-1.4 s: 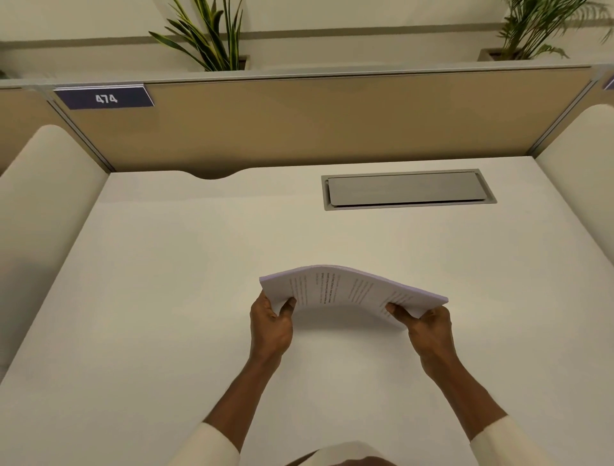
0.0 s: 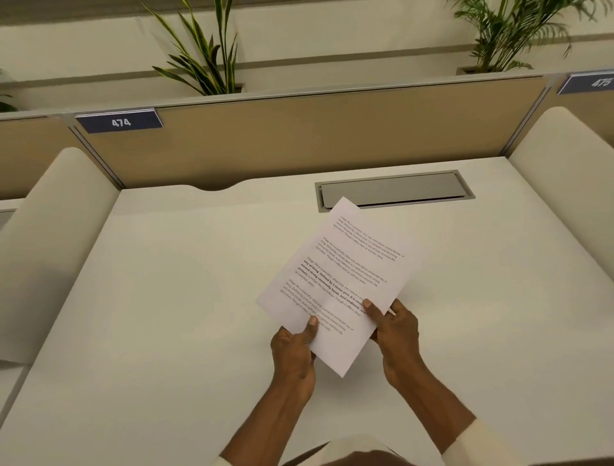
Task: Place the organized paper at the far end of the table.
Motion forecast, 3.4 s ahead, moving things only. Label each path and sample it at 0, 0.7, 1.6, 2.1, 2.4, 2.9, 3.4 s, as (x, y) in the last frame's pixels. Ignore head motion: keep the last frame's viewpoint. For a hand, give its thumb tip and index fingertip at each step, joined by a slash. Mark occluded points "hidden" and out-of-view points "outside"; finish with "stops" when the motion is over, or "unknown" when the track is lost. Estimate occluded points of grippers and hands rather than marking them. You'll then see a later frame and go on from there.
stack of printed white paper: (341, 282) (366, 297) (457, 247) (504, 208) (501, 196) (490, 194) (492, 196)
left hand: (320, 320)/(310, 306) (304, 317)/(305, 320) (407, 271)/(410, 271) (463, 229)/(465, 230) (465, 216)/(466, 218) (464, 214)/(465, 217) (474, 214)/(465, 219)
right hand: (364, 303)/(369, 293) (397, 306)/(395, 289) (484, 246)/(482, 240) (526, 207)/(524, 203) (520, 196)/(519, 196) (507, 190)/(508, 192) (509, 186)/(517, 195)

